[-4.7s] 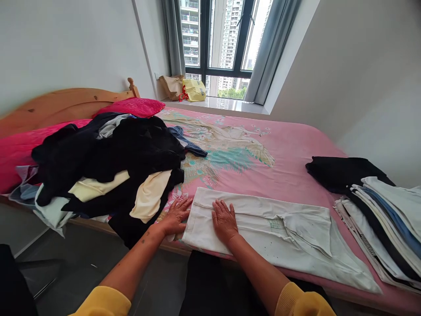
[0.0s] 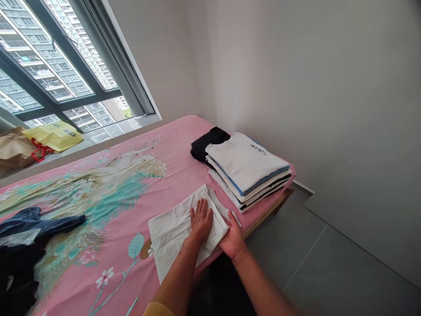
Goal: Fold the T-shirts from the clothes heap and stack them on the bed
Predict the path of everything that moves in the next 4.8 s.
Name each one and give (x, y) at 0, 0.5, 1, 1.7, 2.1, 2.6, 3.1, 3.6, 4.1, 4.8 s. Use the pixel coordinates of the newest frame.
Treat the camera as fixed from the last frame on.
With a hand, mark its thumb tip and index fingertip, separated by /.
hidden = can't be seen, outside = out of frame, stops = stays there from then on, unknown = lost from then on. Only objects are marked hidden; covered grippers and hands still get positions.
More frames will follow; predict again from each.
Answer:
white T-shirt with black lettering: (184, 233) (186, 239) (186, 239) (186, 239) (186, 239) (186, 239) (177, 251) (125, 208) (128, 218) (138, 279)
left hand: (210, 210)/(206, 200) (211, 217)/(206, 204) (192, 254)/(188, 234) (176, 237)/(171, 224) (152, 233)/(146, 225) (160, 297)/(152, 277) (162, 294)/(164, 292) (81, 226)/(88, 224) (110, 251)/(117, 248) outside
right hand: (226, 210)/(211, 209) (247, 229)/(243, 226) (219, 242)/(215, 230) (188, 221)/(186, 210) (196, 207)/(197, 195) (186, 214)/(183, 203) (159, 234)/(156, 232) (134, 170)/(137, 168) (163, 204)/(159, 206) (197, 275)/(185, 280)

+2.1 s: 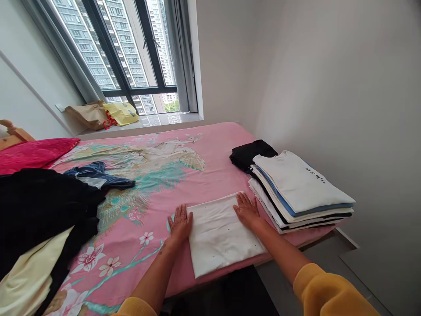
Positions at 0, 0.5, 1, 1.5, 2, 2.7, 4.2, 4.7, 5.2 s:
white T-shirt with black lettering: (220, 234) (220, 234) (216, 238) (195, 183) (181, 193) (184, 246) (185, 243) stops
left hand: (192, 214)/(187, 205) (193, 271)/(187, 251) (197, 269)/(197, 269) (165, 184)/(165, 185) (161, 214)/(166, 214) (152, 307)/(162, 302) (181, 287)/(179, 263) (175, 245)/(172, 229) (173, 221)/(166, 212)
right hand: (234, 205)/(236, 195) (223, 209)/(221, 198) (197, 217)/(193, 214) (203, 155)/(202, 153) (208, 192)/(204, 192) (232, 267)/(222, 268) (201, 284)/(194, 262) (193, 242)/(191, 226) (198, 211)/(202, 200)

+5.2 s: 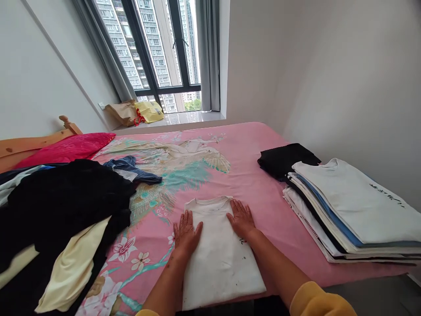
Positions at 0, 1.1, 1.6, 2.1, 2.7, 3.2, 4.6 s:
white T-shirt with black lettering: (217, 250) (217, 250) (220, 256) (225, 297) outside outside (382, 178)
left hand: (201, 222)/(193, 210) (188, 299)/(184, 285) (193, 294)/(191, 286) outside outside unknown
right hand: (227, 214)/(229, 202) (264, 295)/(266, 268) (265, 288)/(262, 285) outside outside (403, 297)/(372, 277) outside

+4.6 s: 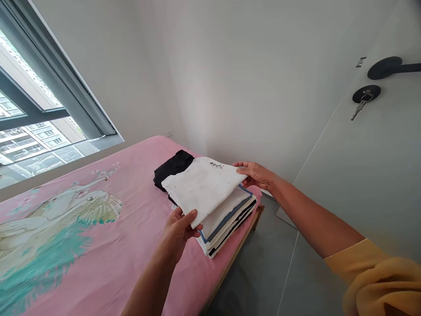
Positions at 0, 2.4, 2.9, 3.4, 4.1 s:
right hand: (237, 173)/(234, 169) (236, 225)/(246, 211) (241, 217)/(237, 209) (249, 202)/(244, 194) (249, 197)/(245, 192)

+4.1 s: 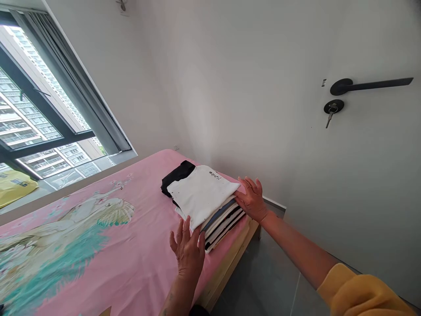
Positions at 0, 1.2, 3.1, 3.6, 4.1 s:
left hand: (201, 234)/(202, 227) (185, 237)/(191, 225) unknown
right hand: (236, 196)/(233, 191) (251, 193)/(243, 190) outside unknown

